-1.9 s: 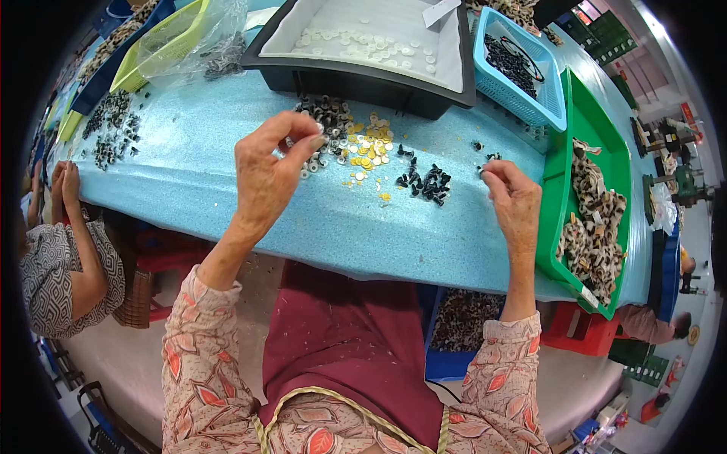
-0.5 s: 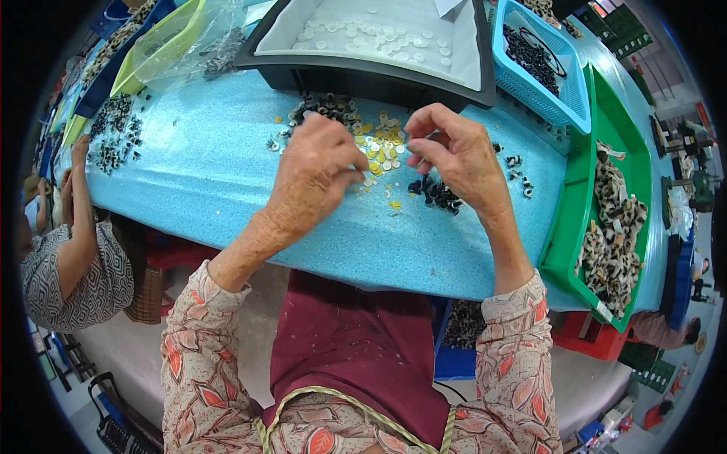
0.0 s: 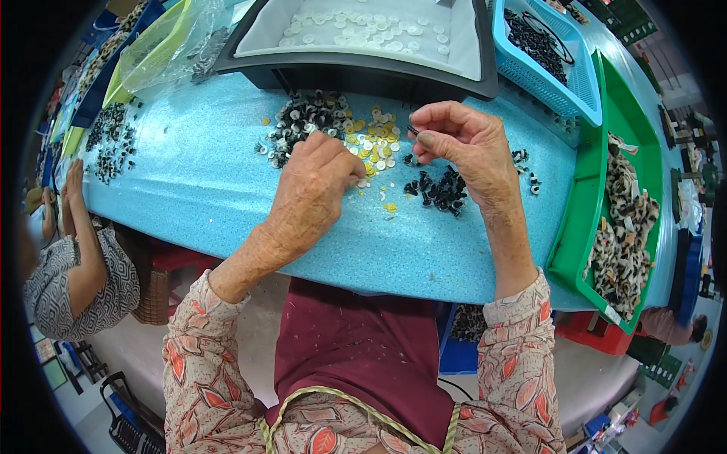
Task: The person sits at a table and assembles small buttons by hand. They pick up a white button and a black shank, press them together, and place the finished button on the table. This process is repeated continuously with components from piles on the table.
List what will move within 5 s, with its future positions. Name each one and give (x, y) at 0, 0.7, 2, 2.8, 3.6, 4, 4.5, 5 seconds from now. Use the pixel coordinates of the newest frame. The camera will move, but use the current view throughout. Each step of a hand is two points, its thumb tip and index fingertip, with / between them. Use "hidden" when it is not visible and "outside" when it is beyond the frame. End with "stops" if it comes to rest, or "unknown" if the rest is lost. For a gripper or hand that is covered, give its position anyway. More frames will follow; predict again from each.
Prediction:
black shank: (412, 131) (399, 149) (410, 136) hidden (400, 145) (400, 143) (395, 147) (418, 125)
left hand: (355, 179)/(356, 176) (373, 153)/(372, 153) (378, 133)/(383, 139) (386, 141)/(389, 144) (390, 141)/(388, 137) (383, 137)/(386, 131) (382, 137)/(390, 130) (380, 170)/(384, 162)
right hand: (417, 134)/(413, 121) (407, 151)/(402, 142) (417, 141)/(414, 132) unknown

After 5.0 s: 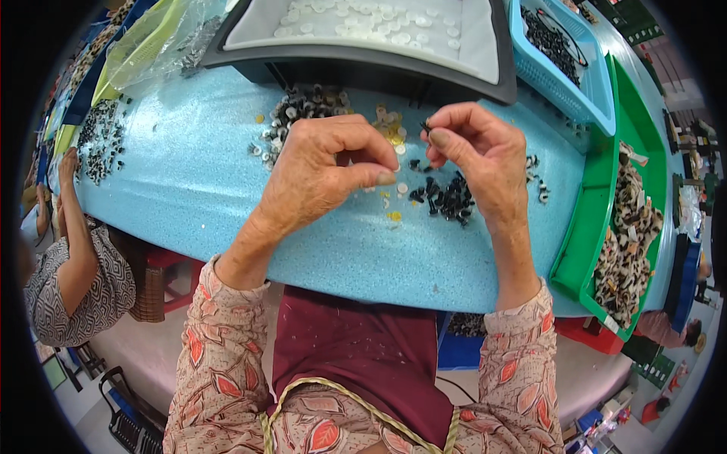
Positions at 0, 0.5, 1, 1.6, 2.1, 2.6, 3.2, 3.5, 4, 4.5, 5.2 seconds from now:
black shank: (426, 126) (419, 129) (411, 147) (402, 154) (397, 169) (401, 157) (421, 153) (432, 150) (452, 146) (456, 137) (421, 148)
small yellow disc: hidden hidden hidden (393, 151) (395, 152) (397, 152) (417, 148) (428, 146) (448, 143) hidden hidden
left hand: (383, 175)/(388, 167) (393, 220)/(402, 207) (387, 153)/(377, 136) (388, 144)/(381, 128) (403, 178)/(387, 139) (402, 167)/(386, 126) (398, 167)/(387, 120) (395, 158)/(374, 100) (370, 148)/(341, 107) (278, 191)/(262, 167) (298, 193)/(292, 184)
right hand: (432, 131)/(430, 123) (426, 134)/(423, 126) (420, 151)/(418, 142) (413, 159)/(410, 150) (405, 175)/(397, 157) (411, 159)/(407, 151) (404, 157)/(399, 134) (406, 157)/(402, 150) (471, 145)/(453, 134) (476, 143)/(451, 121) (431, 151)/(419, 134)

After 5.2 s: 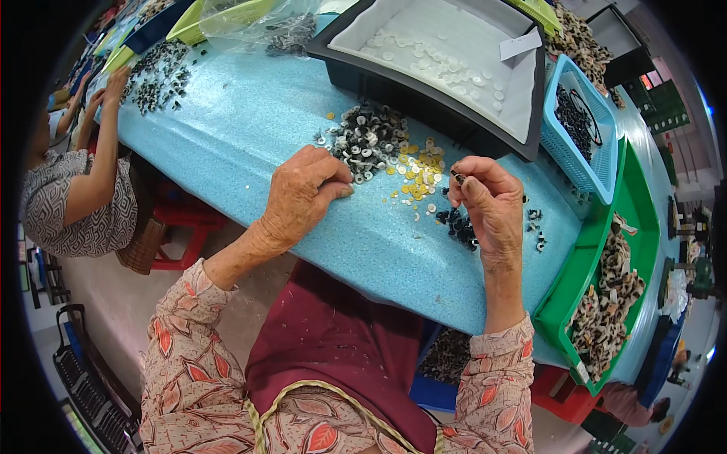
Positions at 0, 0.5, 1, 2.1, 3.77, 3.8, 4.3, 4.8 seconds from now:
black shank: (459, 178) (455, 178) (437, 191) hidden hidden hidden hidden hidden
white and black button: hidden hidden (423, 182) (490, 167) hidden hidden hidden hidden
left hand: (344, 188)/(343, 178) (357, 195)/(354, 181) (424, 187)/(420, 177) (428, 140)/(438, 141) (416, 185)/(415, 178) (418, 184)/(416, 176) (410, 197)/(417, 186) (430, 158)/(426, 163)
right hand: (467, 181)/(459, 168) (459, 178)/(456, 169) (443, 193)/(445, 178) (495, 165)/(486, 162) (457, 178)/(453, 174) (459, 177)/(455, 172) (466, 175)/(463, 168) (463, 179)/(462, 170)

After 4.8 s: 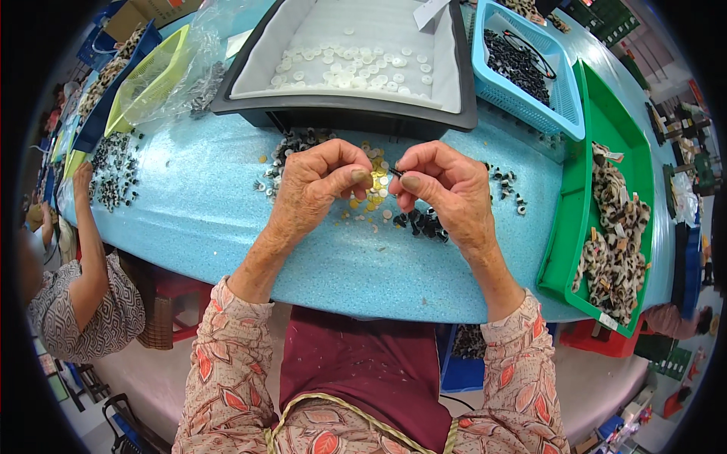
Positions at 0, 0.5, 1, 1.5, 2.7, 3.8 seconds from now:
black shank: (396, 174) (377, 177) (380, 177) (378, 180) (381, 174) (386, 171)
left hand: (364, 167)/(363, 172) (365, 159)/(370, 170) (373, 177)/(374, 171) (371, 176)/(364, 167) (368, 172)/(376, 171) (366, 175)/(369, 152)
right hand: (402, 177)/(400, 167) (385, 182)/(382, 173) (388, 181)/(387, 170) (386, 185)/(383, 174) (390, 179)/(387, 167) (396, 171)/(392, 168)

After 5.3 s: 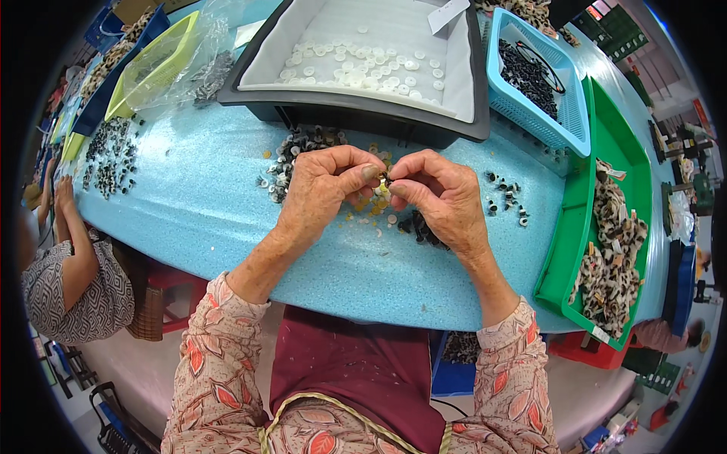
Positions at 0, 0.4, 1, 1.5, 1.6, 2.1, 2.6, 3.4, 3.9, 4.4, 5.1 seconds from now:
black shank: (385, 178) (388, 187) (430, 163) (436, 161) (435, 161) (425, 168) (414, 175) (406, 185) (407, 186) (407, 187) (402, 181)
left hand: (374, 166)/(379, 170) (379, 186)/(378, 181) (387, 208)/(391, 198) (364, 189)/(366, 183) (347, 166)/(349, 159) (345, 196)/(341, 185) (353, 194)/(354, 184) (387, 177)/(389, 177) (389, 176)/(391, 178) (390, 176)/(395, 180) (386, 170)/(392, 174)
right hand: (395, 183)/(395, 179) (393, 192)/(389, 179) (437, 163)/(433, 160) stops

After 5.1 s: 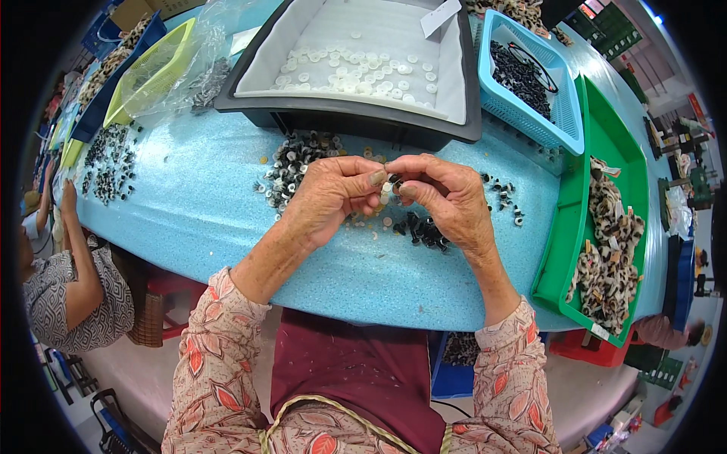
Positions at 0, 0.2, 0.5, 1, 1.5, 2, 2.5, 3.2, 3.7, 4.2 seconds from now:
white and black button: (392, 179) (391, 184) (451, 158) (435, 165) (496, 197) hidden hidden hidden hidden hidden
black shank: hidden hidden hidden hidden hidden hidden (409, 174) (435, 179) stops
left hand: (380, 173)/(386, 177) (383, 173)/(385, 178) (356, 144)/(359, 150) (366, 147)/(364, 151) (372, 152)/(370, 153) (363, 148)/(362, 147) (393, 209)/(398, 198) (375, 195)/(376, 188) (353, 186)/(352, 179) (383, 225)/(386, 219)
right hand: (402, 187)/(390, 168) (399, 185)/(390, 169) (451, 160)/(439, 154) (440, 164)/(432, 162) (499, 201)/(497, 196) (417, 191)/(418, 183) (418, 177)/(414, 170) (445, 187)/(446, 183) (444, 182)/(437, 168) (439, 176)/(432, 167)

